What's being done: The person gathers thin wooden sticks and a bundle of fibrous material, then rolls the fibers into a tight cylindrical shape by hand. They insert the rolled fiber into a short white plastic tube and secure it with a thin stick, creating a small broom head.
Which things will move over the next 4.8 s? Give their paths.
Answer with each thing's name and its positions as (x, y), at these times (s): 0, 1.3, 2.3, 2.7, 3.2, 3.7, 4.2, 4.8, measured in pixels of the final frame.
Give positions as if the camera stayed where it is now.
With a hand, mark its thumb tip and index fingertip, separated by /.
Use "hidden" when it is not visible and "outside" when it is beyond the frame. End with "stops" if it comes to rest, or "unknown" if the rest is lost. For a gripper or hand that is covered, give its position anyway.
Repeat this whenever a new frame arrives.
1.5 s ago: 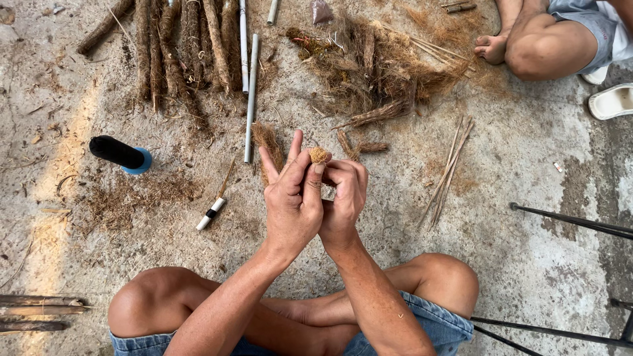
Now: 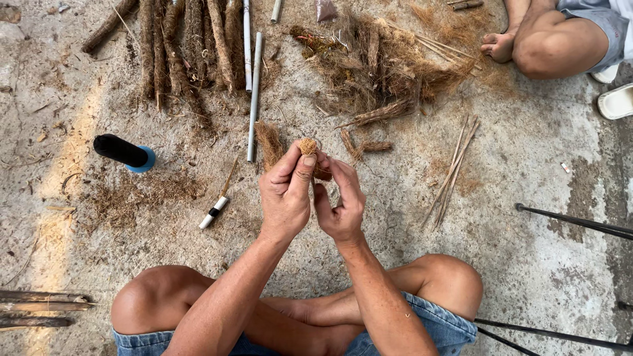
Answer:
thin wooden stick with rolled brown fiber head: (309, 147) (305, 148) (309, 148) (317, 149) (319, 152) (334, 160) (344, 161) (184, 98)
left hand: (312, 159)/(319, 146) (308, 160)/(311, 143) (313, 161)/(316, 145) (319, 163)/(322, 145) (322, 165)/(329, 158) (341, 174)/(345, 155) (342, 175)/(348, 154) (190, 121)/(202, 95)
right hand: (321, 182)/(328, 160) (302, 174)/(323, 152) (315, 182)/(319, 165) (323, 178)/(327, 165) (333, 185)/(336, 171) (332, 172)/(340, 151) (352, 167)/(359, 156) (297, 221)/(292, 219)

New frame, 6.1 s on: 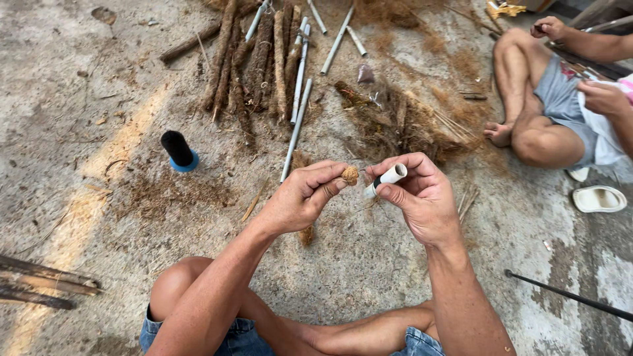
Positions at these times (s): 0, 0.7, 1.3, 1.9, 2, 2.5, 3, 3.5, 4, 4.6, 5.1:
thin wooden stick with rolled brown fiber head: (350, 175) (370, 194) (364, 187) (371, 195) (373, 197) (383, 228) (395, 247) (376, 211) (362, 199) (365, 209) (360, 200)
short white plastic tube wound with black thread: (385, 181) (430, 184) (412, 218) (405, 238) (406, 239) (422, 225) (424, 211) (391, 236) (365, 253) (404, 223) (392, 245)
left hand: (342, 186)/(353, 173) (365, 204)/(378, 201) (358, 199)/(368, 190) (360, 205)/(369, 189) (360, 207)/(369, 190) (368, 232)/(379, 221) (383, 254)/(392, 240) (368, 219)/(369, 214) (357, 207)/(347, 209) (362, 213)/(365, 226) (356, 206)/(349, 211)
right hand: (384, 188)/(392, 169) (422, 188)/(435, 173) (388, 220)/(396, 206) (392, 239)/(388, 226) (392, 241)/(388, 226) (406, 230)/(403, 221) (404, 220)/(404, 211) (375, 234)/(375, 232) (354, 248)/(357, 238) (391, 217)/(389, 220) (376, 239)/(382, 236)

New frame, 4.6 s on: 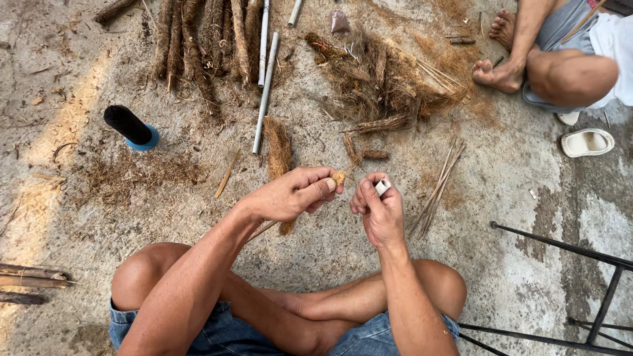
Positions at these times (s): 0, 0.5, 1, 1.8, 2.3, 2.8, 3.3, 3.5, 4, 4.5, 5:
thin wooden stick with rolled brown fiber head: (337, 178) (333, 167) (342, 188) (360, 218) (341, 191) (340, 188) (344, 209) (350, 218) (360, 224) (342, 187) (338, 185)
short white plastic tube wound with black thread: (381, 189) (369, 213) (352, 245) (397, 192) (373, 227) (350, 250) (384, 231) (395, 212) (397, 194) (374, 228) (352, 252)
left hand: (334, 183)/(338, 196) (329, 175)/(322, 181) (335, 193)/(326, 194) (347, 226)/(341, 219) (334, 199)/(334, 180) (332, 198)/(328, 187) (336, 219)/(335, 212) (341, 229)/(341, 219) (344, 233)/(345, 227) (335, 195)/(334, 188) (333, 193)/(329, 185)
right hand: (366, 184)/(366, 186) (353, 208)/(359, 205) (342, 222)/(353, 233) (367, 196)/(388, 202) (359, 217)/(358, 232) (333, 235)/(348, 244) (359, 217)/(379, 223) (367, 203)/(386, 208) (365, 197)/(388, 203) (358, 219)/(360, 235) (338, 230)/(344, 252)

